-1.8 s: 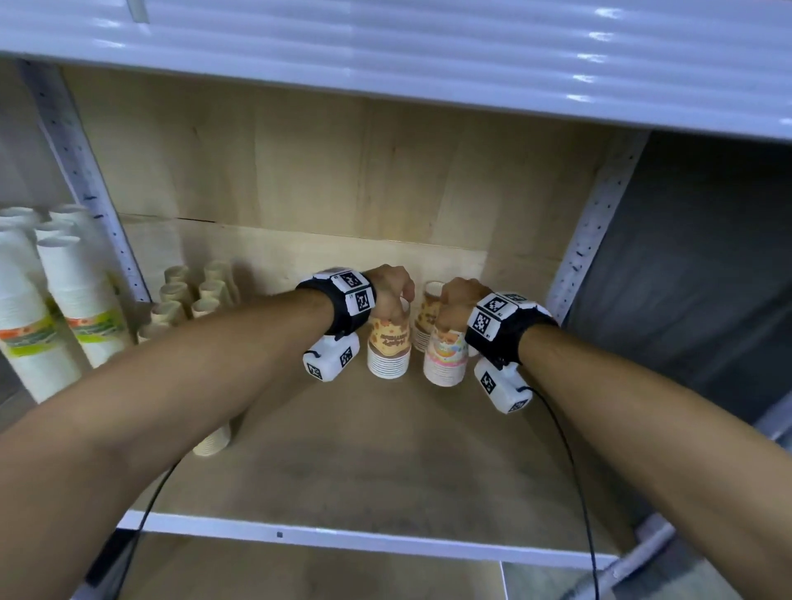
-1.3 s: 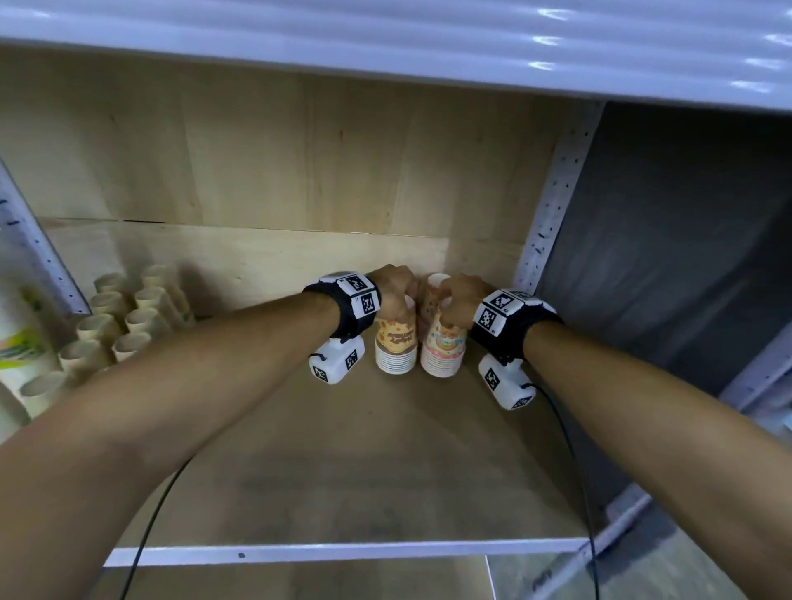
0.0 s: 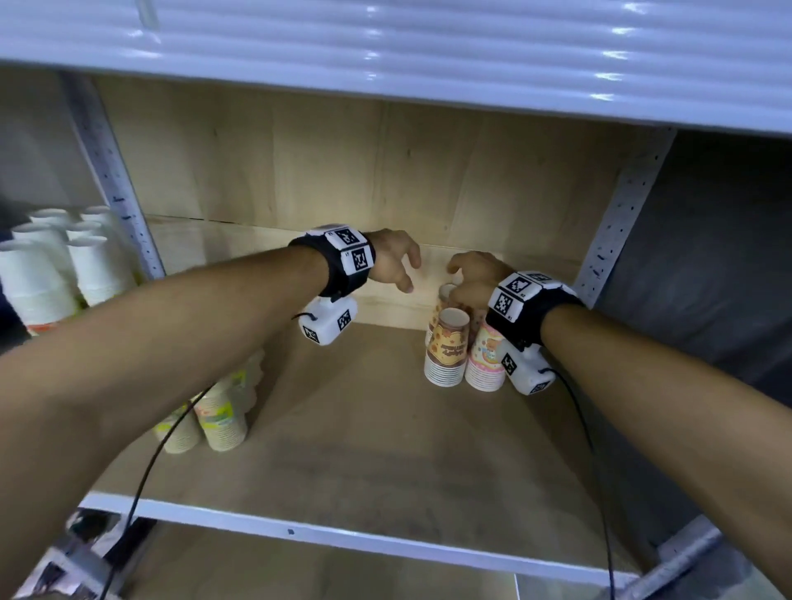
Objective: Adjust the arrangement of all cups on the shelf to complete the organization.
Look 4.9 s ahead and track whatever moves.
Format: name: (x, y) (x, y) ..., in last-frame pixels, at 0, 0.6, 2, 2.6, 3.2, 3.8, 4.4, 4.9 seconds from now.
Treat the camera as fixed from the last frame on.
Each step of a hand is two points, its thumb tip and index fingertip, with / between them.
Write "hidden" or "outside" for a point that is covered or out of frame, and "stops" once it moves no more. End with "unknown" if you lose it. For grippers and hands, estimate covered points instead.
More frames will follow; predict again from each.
brown paper cup stack: (178, 428) (178, 428) (190, 414) (306, 335) (334, 300) (337, 304) (334, 298) (336, 285)
brown paper cup stack: (222, 417) (222, 417) (234, 413) (344, 339) (362, 304) (361, 304) (356, 301) (352, 296)
left hand: (415, 286)/(418, 264) (202, 305)/(210, 283) (199, 353)/(214, 341) (311, 290)/(319, 280) (340, 271)/(344, 263) (343, 270)/(347, 262) (340, 254)/(336, 244) (218, 263)/(225, 266)
right hand: (450, 295)/(450, 270) (238, 308)/(242, 297) (237, 357)/(236, 342) (352, 298)/(353, 277) (372, 277)/(376, 275) (371, 272)/(369, 270) (364, 262)/(363, 255) (265, 280)/(265, 271)

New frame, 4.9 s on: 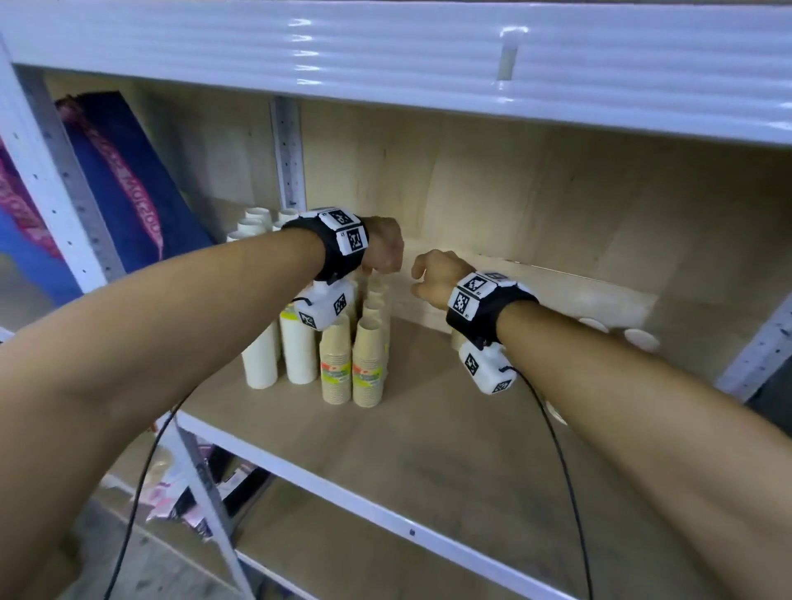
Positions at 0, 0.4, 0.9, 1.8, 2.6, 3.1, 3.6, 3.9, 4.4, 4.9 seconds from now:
brown paper cup stack: (335, 362) (335, 362) (327, 369) (413, 350) (464, 323) (468, 321) (470, 319) (468, 325) stops
brown paper cup stack: (368, 364) (368, 364) (361, 372) (451, 361) (518, 331) (519, 325) (520, 319) stops
left hand: (384, 267)/(385, 271) (340, 312)/(338, 304) (335, 334)/(344, 323) (426, 317)/(433, 304) (473, 303)/(477, 291) (477, 307)/(479, 297) (480, 301)/(487, 283) (453, 280)/(456, 260) (371, 282)/(373, 268) (349, 313)/(353, 303)
right hand: (418, 288)/(416, 279) (361, 319)/(368, 314) (354, 346)/(365, 337) (455, 330)/(461, 313) (522, 317)/(523, 303) (529, 307)/(529, 295) (532, 293)/(536, 278) (513, 277)/(512, 262) (403, 287)/(403, 274) (355, 317)/(368, 307)

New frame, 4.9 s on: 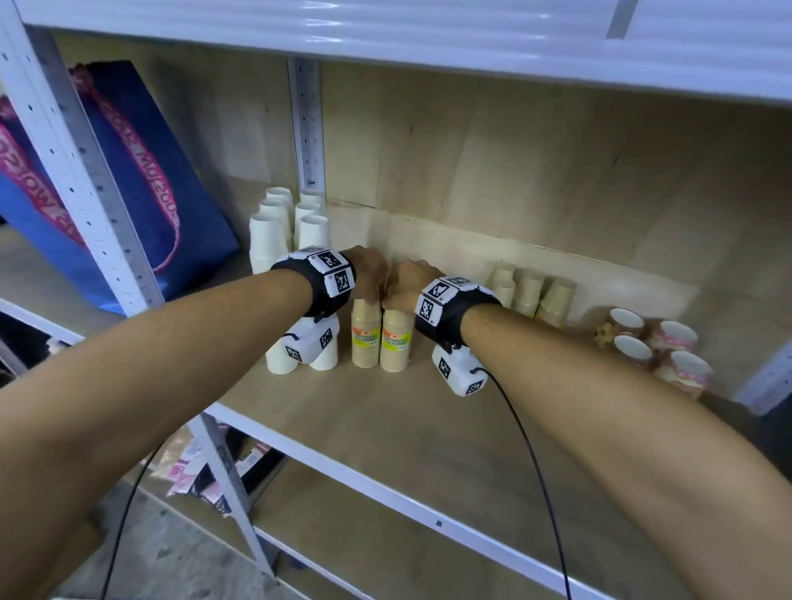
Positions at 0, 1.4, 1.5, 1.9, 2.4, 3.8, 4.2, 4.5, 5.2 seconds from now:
brown paper cup stack: (366, 333) (512, 339) (521, 334) (530, 326) (526, 331) hidden (534, 293) stops
brown paper cup stack: (396, 338) (545, 359) (553, 357) (558, 345) (554, 340) hidden (547, 357) stops
brown paper cup stack: hidden hidden hidden hidden hidden (372, 308) (373, 314) (374, 316) (419, 323)
brown paper cup stack: hidden hidden hidden hidden hidden (401, 309) (401, 315) (401, 316) (452, 331)
left hand: (375, 300)/(377, 289) (525, 303)/(530, 290) (535, 302)/(540, 288) (541, 302)/(541, 295) (539, 304)/(541, 295) (393, 260)/(393, 246) (388, 277)/(376, 273) (387, 273)/(378, 275) (428, 283)/(432, 270)
right hand: (381, 304)/(393, 294) (548, 324)/(560, 314) (558, 320)/(566, 308) (559, 316)/(572, 305) (553, 308)/(560, 303) (429, 269)/(437, 257) (394, 279)/(402, 269) (388, 288)/(395, 279) (446, 299)/(463, 281)

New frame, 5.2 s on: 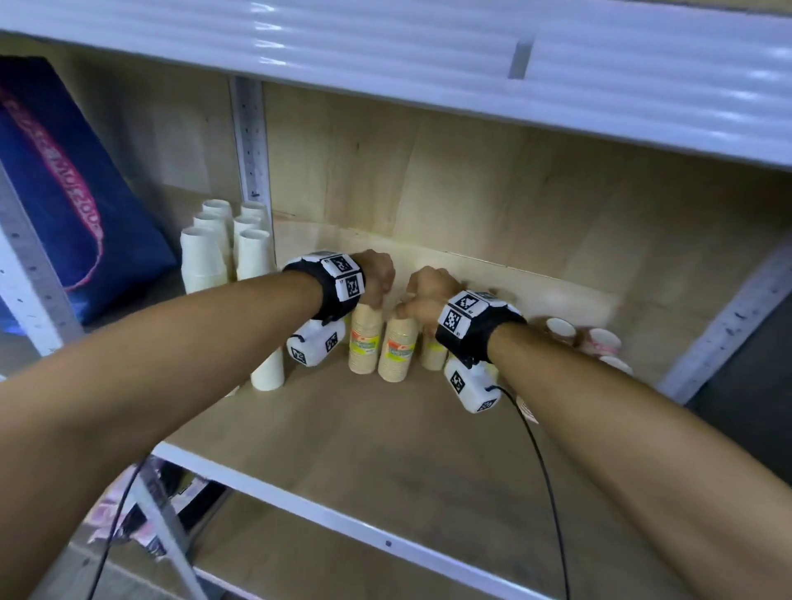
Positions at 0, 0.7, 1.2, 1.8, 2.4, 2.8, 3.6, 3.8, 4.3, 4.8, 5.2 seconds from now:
brown paper cup stack: (365, 339) (427, 357) (433, 355) (428, 362) stops
brown paper cup stack: (397, 346) (463, 368) (465, 362) (455, 373) stops
brown paper cup stack: hidden (339, 288) (339, 288) (339, 288) (339, 288) (333, 298) (332, 309) (335, 320) (373, 373) (449, 389) (462, 383)
brown paper cup stack: hidden (359, 286) (359, 286) (359, 286) (359, 286) (353, 299) (356, 308) (363, 322) (408, 366) (486, 396) (504, 383)
left hand: (375, 298)/(379, 285) (440, 325)/(445, 316) (450, 326)/(453, 312) (442, 290)/(442, 273) (337, 253)/(334, 232) (329, 280)/(320, 250) (333, 281)/(329, 277) (341, 292)/(338, 284) (385, 324)/(386, 311) (455, 345)/(461, 331) (470, 351)/(474, 336)
right hand: (392, 313)/(410, 295) (460, 336)/(481, 324) (452, 329)/(469, 328) (456, 285)/(476, 286) (372, 263)/(380, 243) (339, 279)/(345, 265) (354, 289)/(354, 279) (359, 293)/(360, 285) (405, 321)/(413, 303) (475, 354)/(487, 336) (504, 347)/(509, 327)

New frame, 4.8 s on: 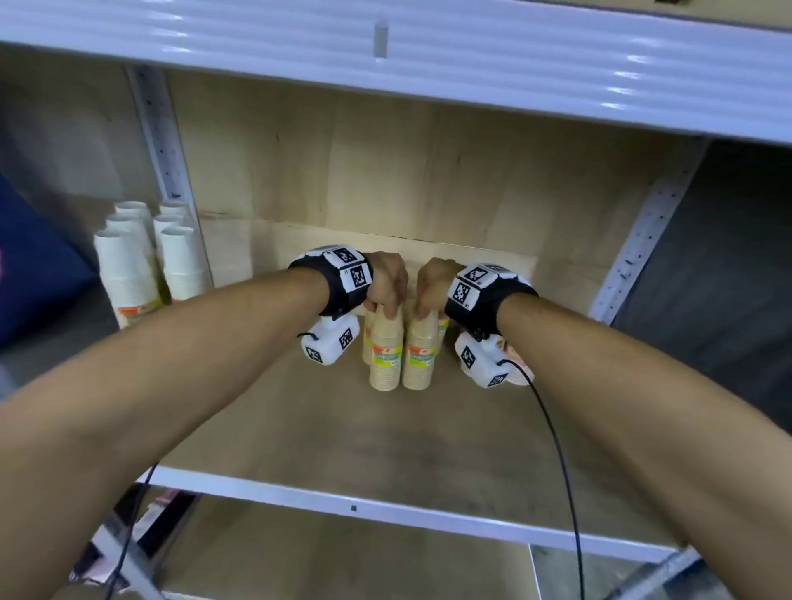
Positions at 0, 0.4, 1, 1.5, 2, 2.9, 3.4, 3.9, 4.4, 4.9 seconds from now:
brown paper cup stack: (386, 350) (400, 348) (402, 353) stops
brown paper cup stack: (420, 351) (438, 343) stops
tall white cup stack: (127, 278) (127, 278) (127, 278) (127, 278) (127, 278) (117, 321) (183, 283) (268, 253) (284, 248) (290, 243)
tall white cup stack: (184, 264) (184, 264) (184, 264) (184, 264) (184, 264) (175, 312) (225, 282) (292, 251) (281, 224) (268, 210)
left hand: (393, 316)/(398, 304) (408, 320)/(411, 307) (414, 323)/(417, 313) (369, 259)/(371, 239) (174, 193)/(170, 175) (137, 255)/(136, 236) (193, 215)/(203, 203) (279, 209)/(291, 196) (299, 213)/(312, 200) (308, 210)/(326, 199)
right hand: (412, 321)/(421, 305) (439, 313)/(442, 295) (436, 306)/(442, 297) (396, 253)/(405, 242) (198, 221)/(221, 205) (157, 253)/(177, 230) (225, 230)/(248, 215) (305, 216)/(329, 197) (319, 208)/(339, 194) (323, 213)/(341, 202)

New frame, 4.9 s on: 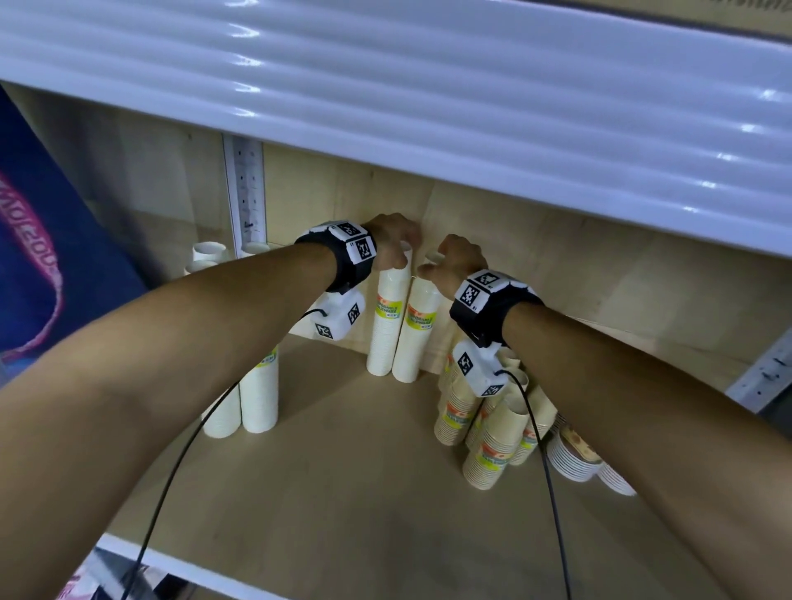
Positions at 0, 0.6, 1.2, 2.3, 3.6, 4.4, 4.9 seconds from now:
tall white cup stack: (389, 313) (404, 257) (404, 257) (404, 257) (404, 257) (404, 257) hidden
tall white cup stack: (222, 411) (222, 411) (222, 411) (193, 391) (381, 338) (383, 330) (382, 330)
tall white cup stack: (260, 386) (260, 386) (260, 386) (249, 374) (414, 345) (415, 337) (412, 339)
left hand: (398, 261)/(417, 248) (407, 240)/(414, 210) (267, 213)/(265, 194) (224, 290)/(224, 262) (396, 280)/(399, 255) (398, 274)/(402, 252) (392, 255)/(394, 231)
right hand: (416, 268)/(436, 254) (429, 257)/(446, 236) (323, 247)/(337, 226) (239, 297)/(254, 260) (411, 291)/(435, 264) (409, 280)/(432, 255) (404, 253)/(430, 239)

